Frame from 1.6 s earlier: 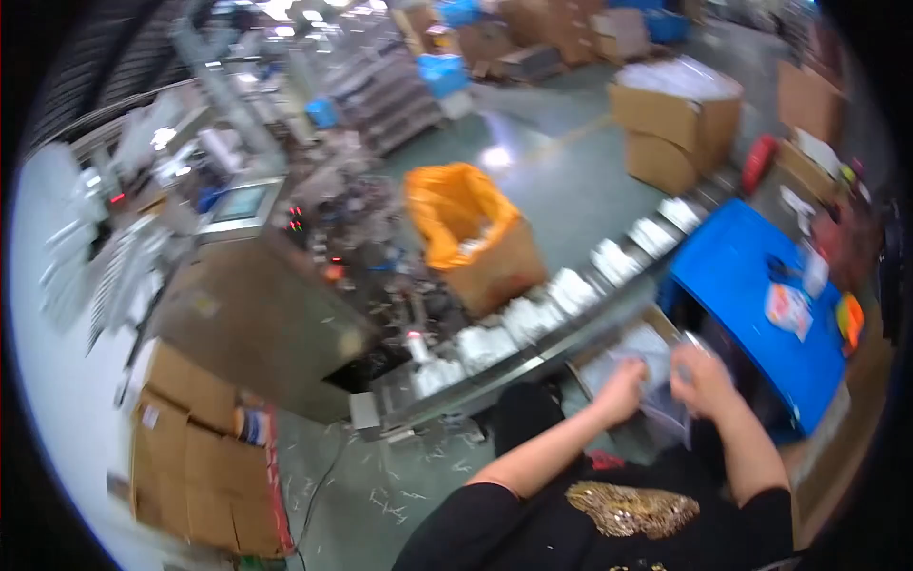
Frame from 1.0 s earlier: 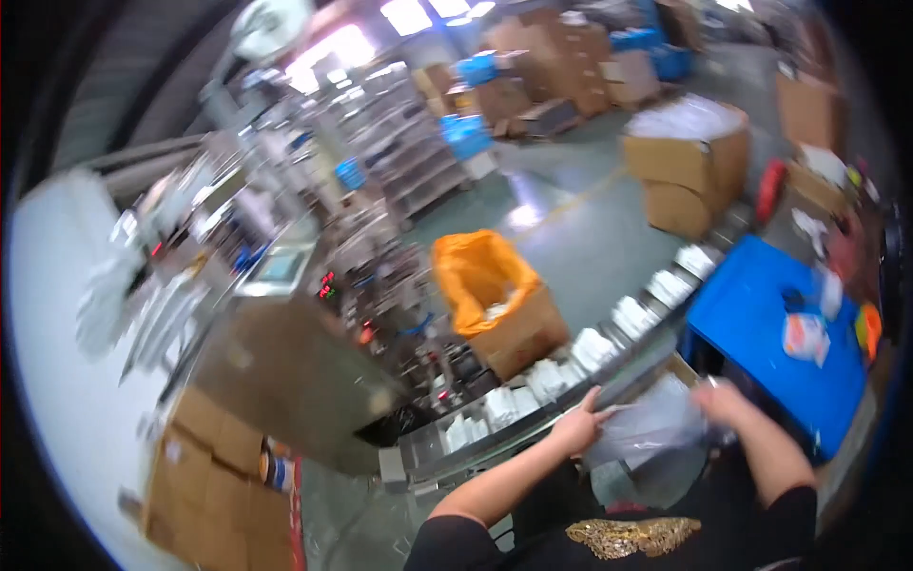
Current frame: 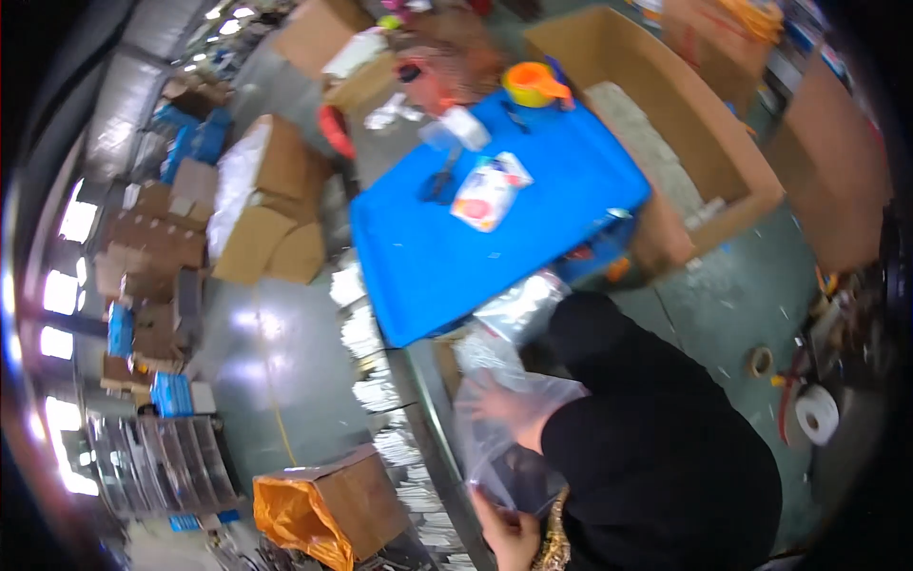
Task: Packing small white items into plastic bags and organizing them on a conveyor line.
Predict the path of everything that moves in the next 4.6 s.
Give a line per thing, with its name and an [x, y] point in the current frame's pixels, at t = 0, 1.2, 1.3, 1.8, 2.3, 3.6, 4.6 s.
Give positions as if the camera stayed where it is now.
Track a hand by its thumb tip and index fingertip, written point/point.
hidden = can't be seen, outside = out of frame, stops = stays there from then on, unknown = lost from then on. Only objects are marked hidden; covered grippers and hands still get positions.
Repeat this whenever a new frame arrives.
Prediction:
clear plastic zip bag: [514, 435] [468, 407] [475, 394] [471, 396] [476, 394] [492, 390] [492, 390]
bundle of white paper packets: hidden [400, 507] [400, 507] [406, 507] [420, 505] [434, 501] [604, 368]
left hand: [523, 513]/[474, 491] [493, 416]/[465, 413] [495, 408]/[482, 396] [482, 416]/[470, 406] [475, 415]/[476, 398] [444, 498]/[427, 480] [574, 341]/[561, 314]
right hand: [485, 406]/[469, 405] [427, 486]/[421, 463] [420, 503]/[404, 477] [453, 506]/[424, 509] [437, 509]/[414, 474] [459, 504]/[431, 466] [594, 396]/[578, 344]

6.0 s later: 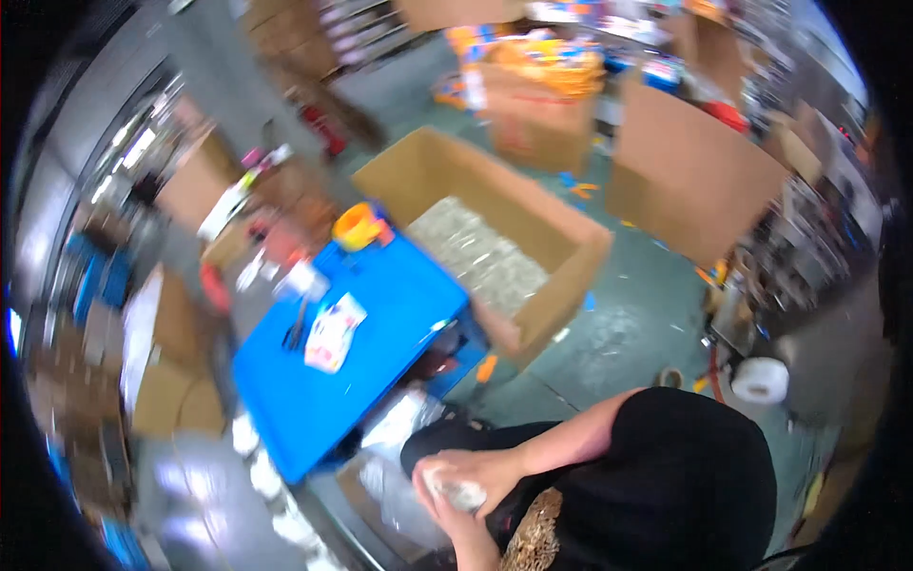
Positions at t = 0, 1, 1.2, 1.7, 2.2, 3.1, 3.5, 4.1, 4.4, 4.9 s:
clear plastic zip bag: [399, 500] [399, 500] [399, 500] [402, 513] [390, 520] [387, 515] [380, 520] [371, 507] [376, 505] [386, 506]
bundle of white paper packets: [459, 491] [451, 491] [448, 495] [402, 508] [405, 506] [369, 525] hidden hidden hidden hidden
left hand: [445, 484]/[424, 470] [425, 501]/[425, 478] [419, 514]/[423, 485] [435, 535]/[423, 532] [437, 534]/[396, 528] [396, 547]/[376, 544] [403, 553]/[377, 550] [405, 548]/[381, 544] [402, 540]/[374, 536] [415, 521]/[387, 520]
right hand: [480, 514]/[429, 476] [481, 504]/[427, 469] [479, 506]/[425, 469] [419, 517]/[380, 489] [411, 512]/[399, 489] [439, 537]/[447, 534] [505, 487]/[497, 487] [484, 493]/[482, 501] [432, 506]/[437, 517] [436, 484]/[435, 481]

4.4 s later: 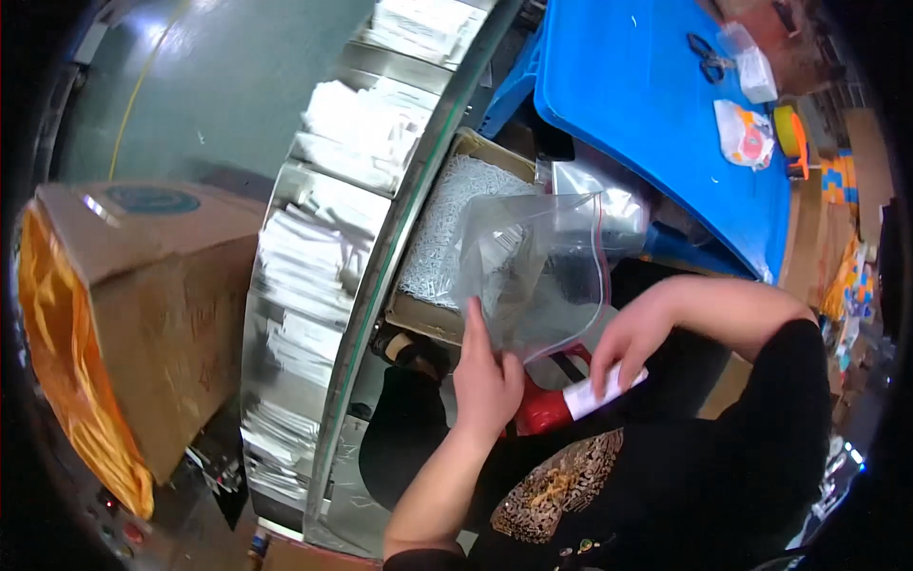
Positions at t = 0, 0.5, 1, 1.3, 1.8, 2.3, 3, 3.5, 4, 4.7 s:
clear plastic zip bag: [534, 271] [490, 266] [527, 254] [535, 261] [528, 265] [477, 284] [477, 275] [480, 272] [481, 290] [496, 258]
bundle of white paper packets: [304, 343] [304, 343] [291, 353] [305, 335] [282, 362] [305, 233] [317, 235] [386, 190] [475, 273] [484, 248]
left hand: [505, 352]/[469, 301] [536, 339]/[497, 290] [566, 315]/[549, 272] [546, 320]/[529, 274] [570, 316]/[533, 268] [549, 319]/[526, 270] [540, 301]/[524, 260] [496, 316]/[452, 272] [552, 346]/[505, 291] [544, 348]/[498, 295]
right hand: [614, 376]/[581, 378] [521, 278]/[518, 271] [316, 367]/[286, 300] [313, 349]/[301, 276] [290, 384]/[280, 320] [311, 254]/[299, 205] [320, 268]/[323, 177] [398, 180]/[388, 131] [488, 277]/[493, 233] [500, 279]/[494, 237]

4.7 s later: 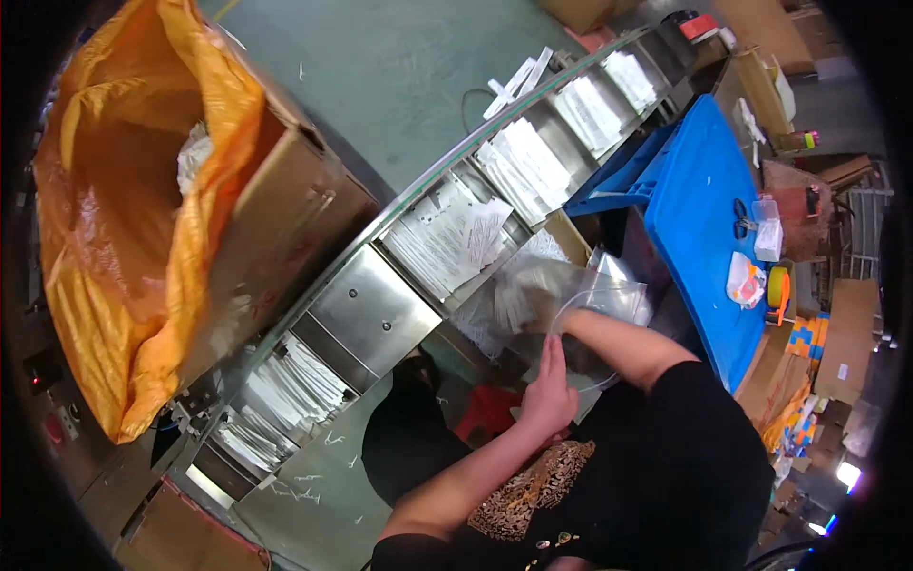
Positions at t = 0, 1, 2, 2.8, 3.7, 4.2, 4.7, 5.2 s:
clear plastic zip bag: [553, 307] [526, 325] [575, 310] [575, 310] [575, 310] [575, 310] [630, 333] [587, 313]
bundle of white paper packets: [448, 240] [444, 224] [413, 252] [406, 264] [664, 440] [683, 408] [566, 316] [513, 304]
left hand: [569, 386]/[551, 335] [566, 364]/[562, 320] [395, 275]/[374, 252] [416, 299]/[395, 242] [677, 421]/[680, 401] [634, 403]/[634, 376] [566, 396]/[569, 345] [569, 376]/[558, 326]
right hand: [526, 327]/[533, 292] [436, 251]/[455, 186] [386, 260]/[403, 203] [407, 275]/[395, 206] [629, 462]/[684, 408] [658, 428]/[698, 379] [518, 313]/[528, 296] [520, 311]/[526, 298]

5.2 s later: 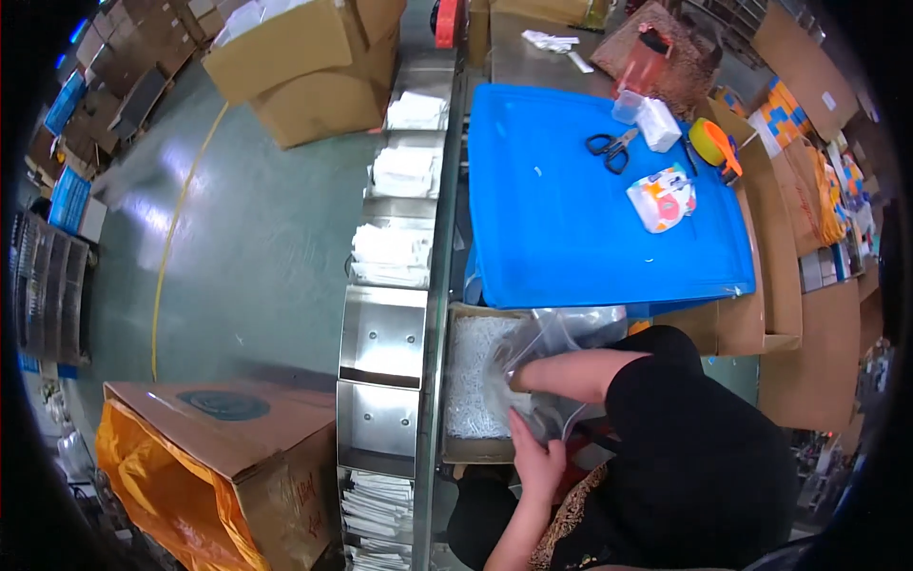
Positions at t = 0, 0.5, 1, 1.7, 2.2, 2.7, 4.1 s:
clear plastic zip bag: [542, 374] [542, 375] [537, 388] [545, 394] [540, 385] [520, 382] [530, 383]
bundle of white paper packets: [417, 110] [417, 110] [426, 110] [420, 114] [437, 57] [525, 377] hidden
left hand: [560, 436]/[519, 408] [556, 439]/[515, 409] [565, 436]/[533, 417] [562, 442]/[535, 423] [554, 444]/[516, 419] [531, 425]/[482, 406] [559, 435]/[514, 416]
right hand: [520, 384]/[519, 368] [433, 92]/[437, 69] [410, 110]/[426, 84] [425, 133]/[407, 97] [440, 70]/[448, 27] [543, 395]/[522, 333] [422, 120]/[435, 98]

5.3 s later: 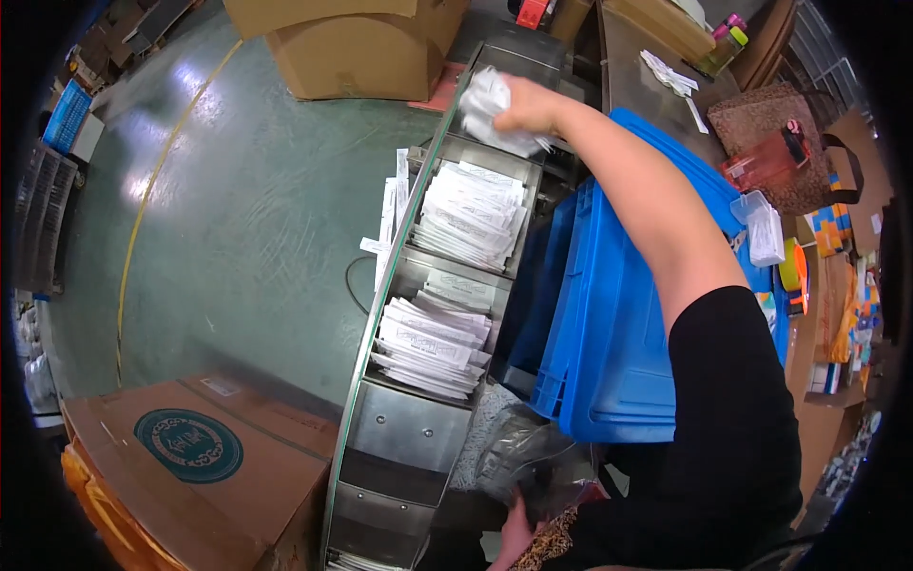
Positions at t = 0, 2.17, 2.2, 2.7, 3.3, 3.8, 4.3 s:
clear plastic zip bag: [536, 463] hidden hidden hidden hidden [544, 466] [533, 485]
bundle of white paper packets: [471, 214] [471, 214] [471, 214] [471, 214] [468, 220] [483, 170] [548, 498]
right hand: [500, 125]/[483, 95] [467, 133]/[482, 133] [465, 133]/[478, 135] [455, 158]/[463, 138] [460, 247]/[445, 171] [488, 167]/[500, 94] [564, 503]/[550, 433]

